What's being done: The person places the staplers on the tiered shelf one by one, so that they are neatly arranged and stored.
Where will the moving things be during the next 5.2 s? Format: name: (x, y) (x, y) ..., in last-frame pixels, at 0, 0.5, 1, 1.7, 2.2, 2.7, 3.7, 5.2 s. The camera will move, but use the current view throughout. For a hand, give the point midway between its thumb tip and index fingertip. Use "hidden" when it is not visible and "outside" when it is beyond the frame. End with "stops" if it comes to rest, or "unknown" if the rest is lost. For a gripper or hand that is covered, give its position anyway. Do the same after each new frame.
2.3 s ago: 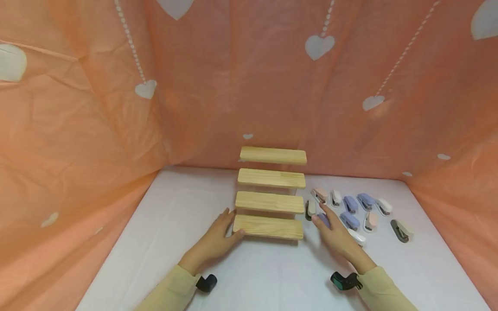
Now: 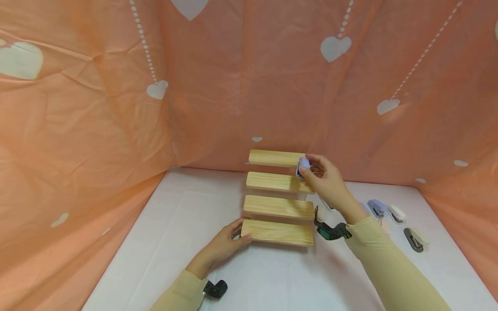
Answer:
purple mini stapler: (303, 167) (274, 152) (260, 152) stops
beige and olive mini stapler: (317, 215) (317, 215) (317, 215) (317, 215) (317, 215) (317, 215) (319, 215) (295, 155)
right hand: (300, 162) (270, 147) (255, 147) (305, 168) (321, 198) (321, 209) (317, 211) (292, 151)

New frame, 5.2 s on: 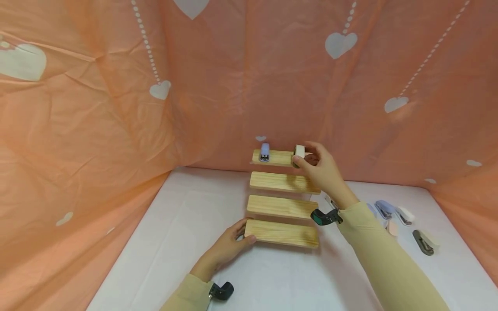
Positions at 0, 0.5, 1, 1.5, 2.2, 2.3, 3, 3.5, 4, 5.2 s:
beige and olive mini stapler: (299, 155) (289, 152) stops
pink mini stapler: (332, 201) (332, 201) (332, 201) (332, 201) (332, 201) (333, 201) (333, 200) (331, 201) (329, 204) (318, 154)
right hand: (296, 150) (286, 146) (289, 147) (321, 161) (331, 189) (330, 190) (328, 195) (330, 196) (329, 192) (316, 149)

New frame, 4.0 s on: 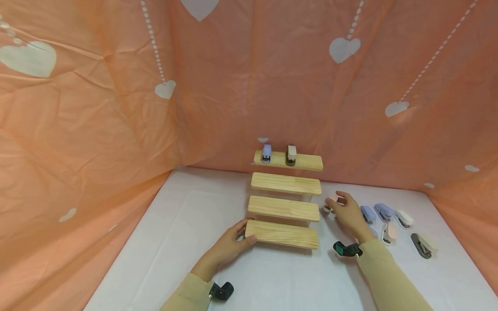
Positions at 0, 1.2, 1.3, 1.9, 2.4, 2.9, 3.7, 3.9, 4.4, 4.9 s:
pink mini stapler: (329, 206) (319, 156) stops
white mini stapler: (352, 206) (352, 206) (352, 206) (352, 206) (352, 206) (349, 205) (345, 203) (339, 207) (332, 211) (329, 212)
right hand: (330, 194) (317, 151) (314, 150) (316, 151) (331, 173) (342, 190) (338, 197) (335, 201) (331, 206) (328, 207)

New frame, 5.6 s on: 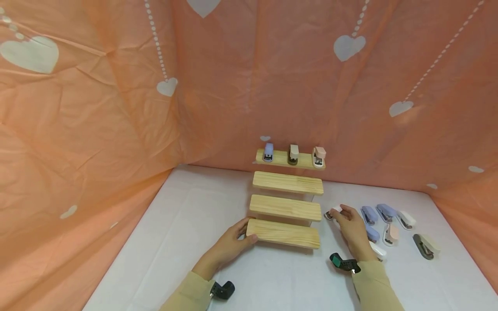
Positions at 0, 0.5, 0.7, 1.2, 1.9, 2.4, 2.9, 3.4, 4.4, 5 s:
white mini stapler: (333, 213) (345, 202) (342, 196) (303, 187) (268, 177) stops
right hand: (335, 207) (347, 197) (341, 192) (302, 186) (264, 174) (263, 178) (262, 175) (264, 176) (322, 210) (371, 244)

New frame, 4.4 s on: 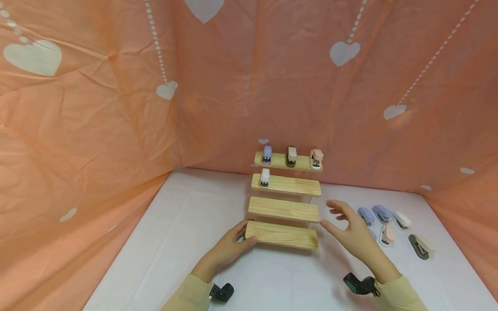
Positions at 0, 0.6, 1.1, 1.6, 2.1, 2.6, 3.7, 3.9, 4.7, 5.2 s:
white mini stapler: (369, 251) (369, 251) (370, 250) (366, 251) (360, 252) (342, 226) (293, 181) stops
right hand: (320, 212) (368, 244) (364, 250) (363, 249) (354, 248) (337, 224) (288, 180) (286, 179) (300, 186) (328, 198)

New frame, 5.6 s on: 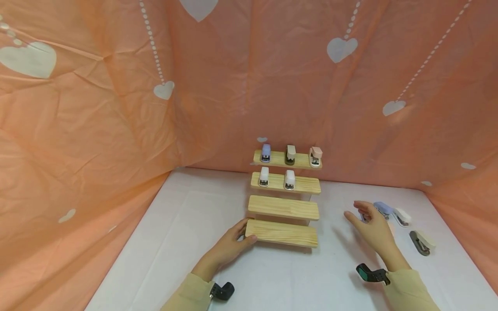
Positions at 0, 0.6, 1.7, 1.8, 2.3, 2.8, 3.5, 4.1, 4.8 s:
purple mini stapler: (363, 226) (362, 225) (355, 234) (354, 233) (347, 207) (325, 186) (311, 181) stops
right hand: (347, 207) (350, 219) (350, 231) (349, 229) (344, 205) (321, 185) (310, 179) (311, 182) (364, 205)

